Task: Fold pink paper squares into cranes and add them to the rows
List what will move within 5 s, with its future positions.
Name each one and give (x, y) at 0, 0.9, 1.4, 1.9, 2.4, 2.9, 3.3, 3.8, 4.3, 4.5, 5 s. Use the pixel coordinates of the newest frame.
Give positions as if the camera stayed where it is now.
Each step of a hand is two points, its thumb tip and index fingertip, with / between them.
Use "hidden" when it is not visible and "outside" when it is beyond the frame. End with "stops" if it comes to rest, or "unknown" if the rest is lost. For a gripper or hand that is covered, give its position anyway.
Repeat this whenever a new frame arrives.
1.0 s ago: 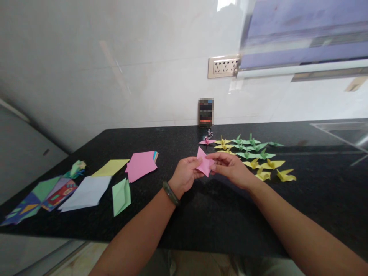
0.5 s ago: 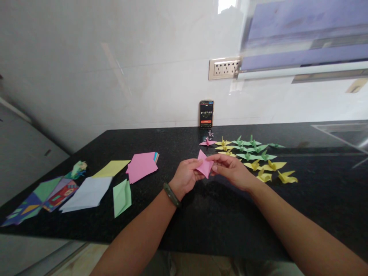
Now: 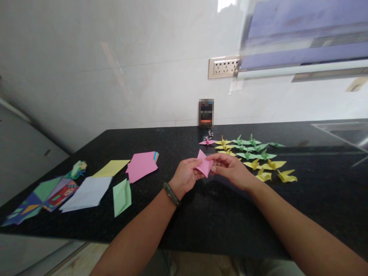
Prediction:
folded pink origami paper: (204, 163) (204, 164) (204, 164) (204, 164) (204, 164) (211, 164) (209, 166) (209, 168) stops
left hand: (202, 160)/(204, 161) (202, 160)/(204, 161) (201, 160)/(203, 161) (202, 160)/(203, 162) (200, 160)/(204, 163) (208, 161)/(211, 165) (207, 158)/(212, 167) (208, 158)/(212, 169) (207, 157)/(214, 168) (210, 160)/(216, 168) (212, 161)/(214, 173)
right hand: (211, 169)/(207, 160) (212, 166)/(207, 161) (212, 165)/(208, 162) (213, 169)/(209, 166) (212, 168)/(203, 165) (215, 161)/(215, 166) (212, 161)/(214, 168) (212, 161)/(213, 168) (212, 162)/(212, 167) (213, 160)/(214, 168) (215, 158)/(212, 161)

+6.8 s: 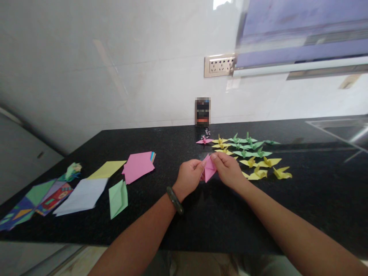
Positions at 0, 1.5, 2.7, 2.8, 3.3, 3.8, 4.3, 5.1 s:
folded pink origami paper: (208, 168) (210, 171) (205, 166) (205, 165) (204, 163) (206, 164) (200, 162) (203, 166)
left hand: (207, 161)/(207, 172) (207, 164)/(207, 175) (206, 161)/(205, 162) (205, 161)/(204, 162) (204, 162)/(203, 162) (206, 164)/(207, 164) (204, 160)/(203, 160) (205, 160)/(207, 164)
right hand: (212, 155)/(216, 166) (207, 159)/(211, 166) (207, 161)/(208, 160) (208, 163)/(210, 165) (210, 163)/(210, 167) (211, 163)/(215, 169) (205, 162)/(207, 162) (203, 163)/(209, 166)

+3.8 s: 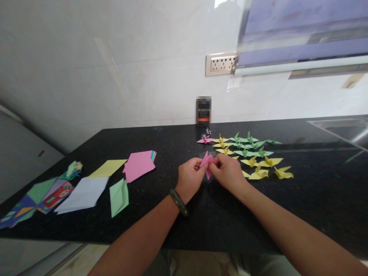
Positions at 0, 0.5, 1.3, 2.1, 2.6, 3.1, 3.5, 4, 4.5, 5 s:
folded pink origami paper: (207, 163) (201, 162) (204, 165) (206, 166) (206, 165) (205, 167) (207, 169) (207, 170) (209, 172) (204, 165)
left hand: (207, 163)/(208, 164) (205, 159)/(204, 160) (206, 160)/(208, 163) (210, 166)/(210, 166) (208, 167)/(209, 173) (206, 167)/(209, 168) (212, 169)/(212, 167) (211, 170)/(212, 168) (213, 173)/(215, 169) (207, 163)/(207, 163)
right hand: (212, 163)/(216, 169) (206, 161)/(208, 161) (204, 162)/(210, 166) (208, 162)/(209, 162) (213, 162)/(213, 165) (212, 155)/(213, 161) (207, 161)/(209, 162) (208, 161)/(211, 164) (213, 151)/(216, 165) (204, 163)/(209, 167)

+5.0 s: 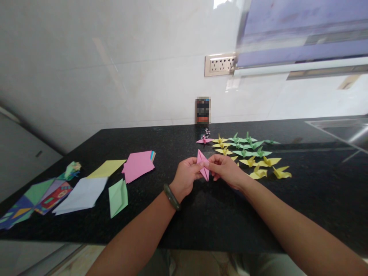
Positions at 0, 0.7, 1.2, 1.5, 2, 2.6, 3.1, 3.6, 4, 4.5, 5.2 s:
folded pink origami paper: (203, 165) (200, 160) (200, 164) (199, 166) (205, 167) (202, 163) (200, 162) (197, 160) (197, 159) (201, 161) (204, 160)
left hand: (207, 163)/(206, 163) (204, 159)/(204, 158) (200, 155)/(204, 159) (193, 149)/(203, 161) (206, 159)/(209, 166) (200, 154)/(201, 163) (196, 152)/(197, 161) (193, 150)/(192, 161) (189, 148)/(188, 160) (202, 157)/(201, 160) (204, 158)/(203, 161)
right hand: (203, 164)/(208, 167) (201, 169)/(207, 176) (198, 171)/(201, 178) (198, 172)/(203, 183) (199, 168)/(202, 179) (199, 167)/(203, 176) (203, 165)/(205, 176) (203, 164)/(205, 175) (204, 161)/(206, 169) (204, 161)/(205, 165) (206, 159)/(211, 164)

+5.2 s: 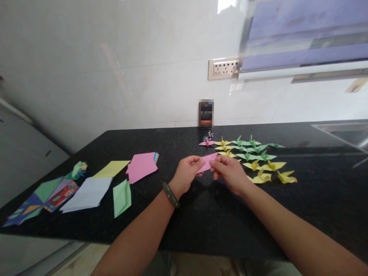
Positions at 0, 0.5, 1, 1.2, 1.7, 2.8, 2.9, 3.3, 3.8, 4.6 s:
folded pink origami paper: (207, 163) (203, 160) (204, 161) (204, 161) (205, 163) (206, 170) (206, 170) (206, 170) (206, 170) (209, 157)
left hand: (207, 160)/(206, 163) (205, 158)/(204, 163) (206, 159)/(205, 164) (206, 159)/(205, 165) (208, 161)/(205, 167) (208, 166)/(208, 174) (208, 167)/(207, 175) (207, 165)/(206, 174) (209, 167)/(208, 175) (212, 162)/(211, 162)
right hand: (209, 161)/(214, 166) (208, 168)/(208, 167) (207, 165)/(209, 167) (207, 166)/(209, 168) (212, 168)/(205, 167) (211, 170)/(210, 174) (211, 171)/(210, 175) (211, 172)/(209, 175) (210, 171)/(211, 174) (210, 161)/(210, 164)

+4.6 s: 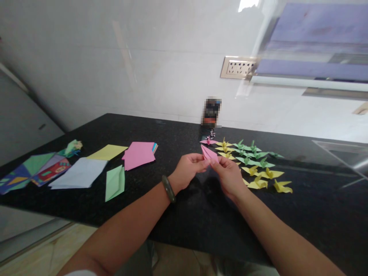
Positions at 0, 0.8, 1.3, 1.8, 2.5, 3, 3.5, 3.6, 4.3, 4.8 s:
folded pink origami paper: (209, 155) (206, 157) (204, 164) (207, 156) (204, 163) (205, 164) (204, 164) (204, 165) (204, 164) (202, 161)
left hand: (212, 160)/(211, 160) (206, 157)/(204, 165) (205, 158)/(203, 164) (204, 156)/(202, 162) (209, 162)/(205, 168) (209, 163)/(205, 169) (209, 163)/(206, 170) (210, 163)/(206, 171) (211, 162)/(207, 170) (208, 159)/(204, 168)
right hand: (210, 159)/(209, 162) (206, 162)/(204, 168) (208, 160)/(206, 161) (210, 161)/(211, 161) (210, 169)/(205, 168) (210, 170)/(205, 170) (211, 169)/(205, 170) (211, 168)/(206, 171) (213, 167)/(206, 169) (207, 168)/(202, 165)

